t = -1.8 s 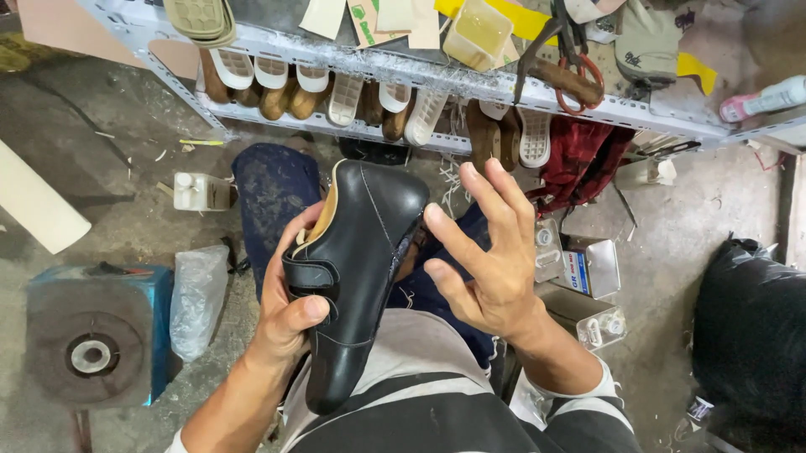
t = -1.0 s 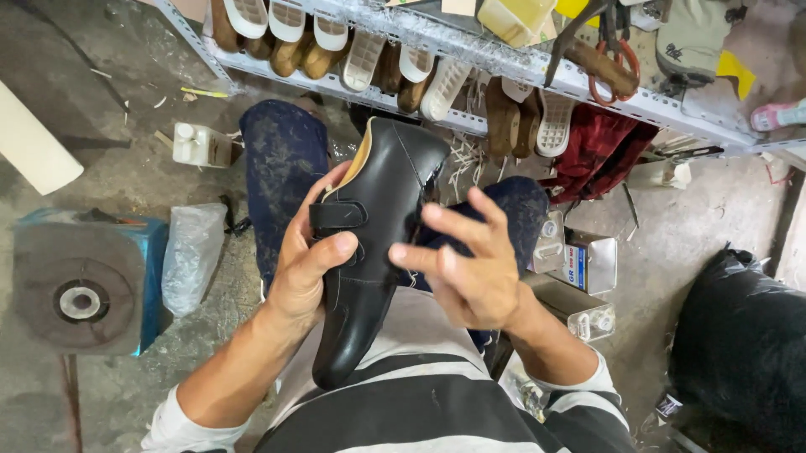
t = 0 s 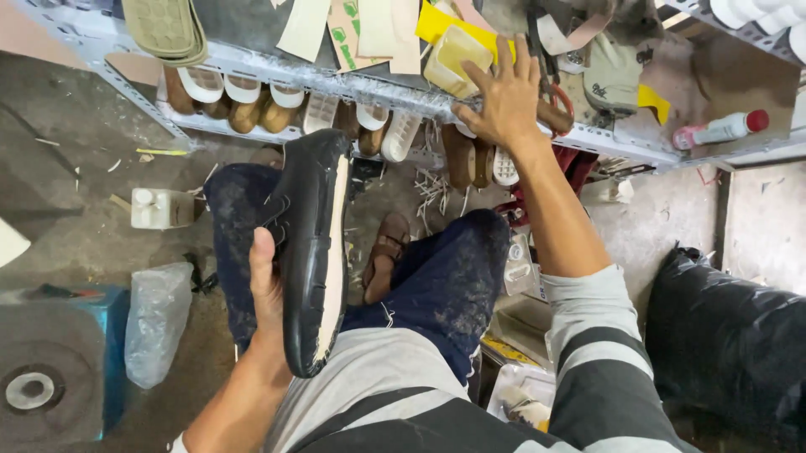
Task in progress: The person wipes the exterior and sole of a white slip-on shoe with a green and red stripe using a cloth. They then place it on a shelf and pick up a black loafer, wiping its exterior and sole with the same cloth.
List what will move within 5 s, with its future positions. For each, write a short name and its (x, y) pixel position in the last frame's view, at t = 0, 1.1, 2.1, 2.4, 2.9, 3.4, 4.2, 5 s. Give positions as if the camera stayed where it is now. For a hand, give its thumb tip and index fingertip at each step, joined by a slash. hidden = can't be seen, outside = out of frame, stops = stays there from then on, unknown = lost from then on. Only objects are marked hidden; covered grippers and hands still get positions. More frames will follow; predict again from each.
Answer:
black leather strap shoe: (312, 249) (385, 292) (388, 302) (381, 292) (374, 290) (370, 286) (368, 285) (359, 271)
left hand: (266, 230)/(330, 223) (359, 290)/(364, 248) (360, 301)/(348, 229) (353, 287)/(341, 224) (354, 272)/(346, 226) (349, 258)/(347, 235) (345, 247)/(343, 238) (338, 238)/(342, 227)
right hand: (454, 97)/(467, 59) (418, 407)/(405, 378) (418, 423)/(417, 381) (432, 411)/(411, 367) (427, 416)/(408, 372) (414, 422)/(403, 372) (410, 385)/(396, 343) (457, 217)/(478, 184)

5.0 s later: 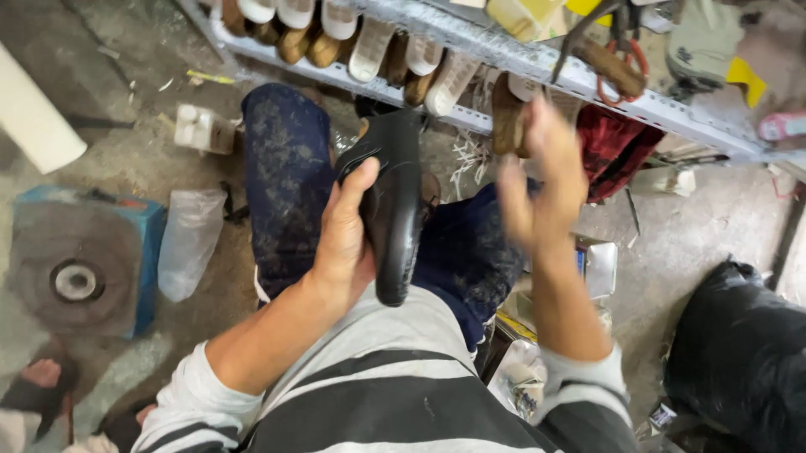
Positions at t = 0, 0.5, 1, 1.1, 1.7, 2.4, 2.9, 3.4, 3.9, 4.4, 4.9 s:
black leather strap shoe: (390, 201) (370, 188) (400, 183) (406, 197) (415, 224) (403, 233) (403, 235) (401, 238) (398, 239) (396, 238) (397, 245)
left hand: (374, 160)/(379, 155) (349, 148)/(385, 167) (387, 135)/(382, 145) (397, 147)/(391, 153) (401, 175)/(392, 172) (383, 188)/(381, 209) (381, 191)/(371, 217) (377, 194)/(367, 222) (376, 199)/(372, 222) (374, 200)/(369, 221) (375, 195)/(358, 228)
right hand: (502, 159)/(533, 121) (522, 15)/outside (434, 282)/(440, 216) (418, 318)/(428, 255) (443, 339)/(437, 301) (431, 298)/(427, 271) (434, 299)/(427, 272) (428, 295)/(415, 272) (432, 288)/(420, 277) (423, 286)/(413, 281) (428, 324)/(412, 283)

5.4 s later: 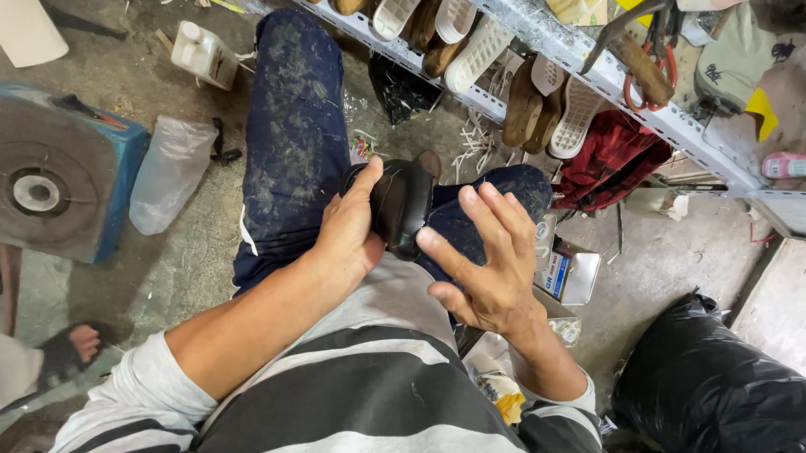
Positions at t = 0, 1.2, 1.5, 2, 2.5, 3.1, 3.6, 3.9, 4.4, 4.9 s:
black leather strap shoe: (402, 206) (397, 205) (397, 204) (400, 207) (396, 209) (392, 204) (399, 155) (385, 129) (401, 117) (390, 127)
left hand: (386, 152)/(362, 181) (381, 152)/(370, 165) (384, 149)/(373, 161) (384, 152)/(376, 166) (381, 159)/(371, 187) (381, 160)/(395, 175) (379, 107)/(424, 144) (369, 82)/(412, 117) (383, 58)/(442, 93) (367, 70)/(419, 96)
right hand: (431, 292)/(419, 241) (433, 283)/(426, 233) (428, 309)/(416, 262) (439, 256)/(434, 205) (406, 271)/(402, 225) (414, 264)/(402, 212) (553, 39)/outside (563, 5)/outside (578, 63)/(593, 11) (417, 196)/(406, 140)

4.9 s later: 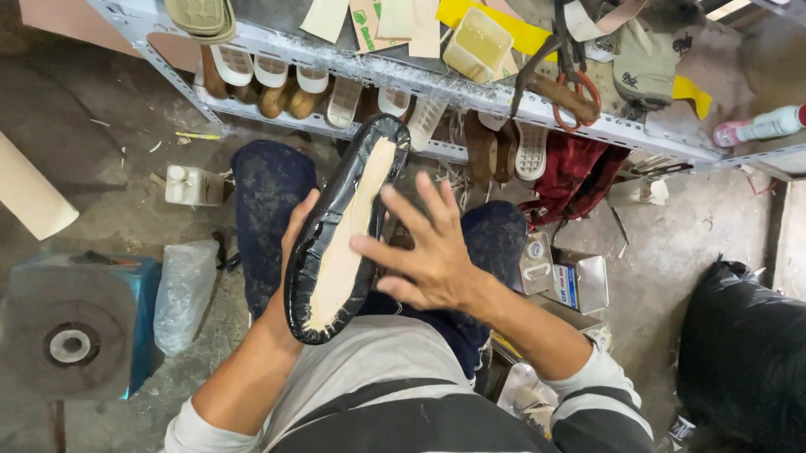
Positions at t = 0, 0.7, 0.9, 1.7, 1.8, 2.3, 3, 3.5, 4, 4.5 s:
black leather strap shoe: (345, 230) (344, 217) (336, 206) (319, 228) (317, 233) (341, 244) (350, 256) (349, 230) (339, 224) (322, 227)
left hand: (313, 193)/(362, 199) (313, 185)/(352, 200) (302, 184)/(345, 182) (292, 195)/(351, 195) (289, 194)/(347, 193) (307, 202)/(377, 221) (321, 222)/(381, 210) (325, 190)/(380, 195) (313, 182)/(373, 194) (294, 189)/(357, 192)
right hand: (381, 284)/(358, 242) (370, 261)/(349, 209) (349, 300)/(321, 237) (469, 65)/(478, 42) (478, 56)/(495, 33) (424, 207)/(412, 144) (384, 278)/(362, 209) (363, 341)/(324, 303) (448, 154)/(476, 103) (483, 65)/(498, 37)

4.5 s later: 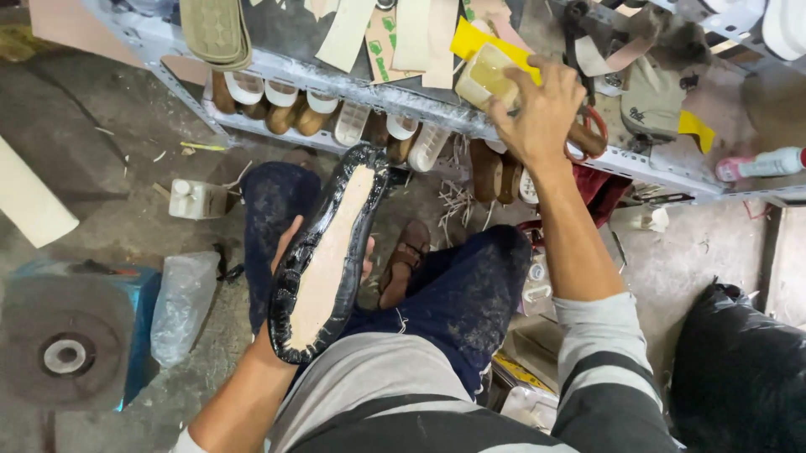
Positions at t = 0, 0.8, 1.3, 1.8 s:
black leather strap shoe: (327, 254) (354, 265) (337, 259) (341, 286)
left hand: (301, 216)/(363, 219) (320, 230)/(389, 243) (296, 237)/(346, 245) (296, 255)/(346, 279)
right hand: (492, 93)/(508, 66) (400, 348)/(380, 295) (370, 406)/(360, 367) (397, 409)/(376, 355)

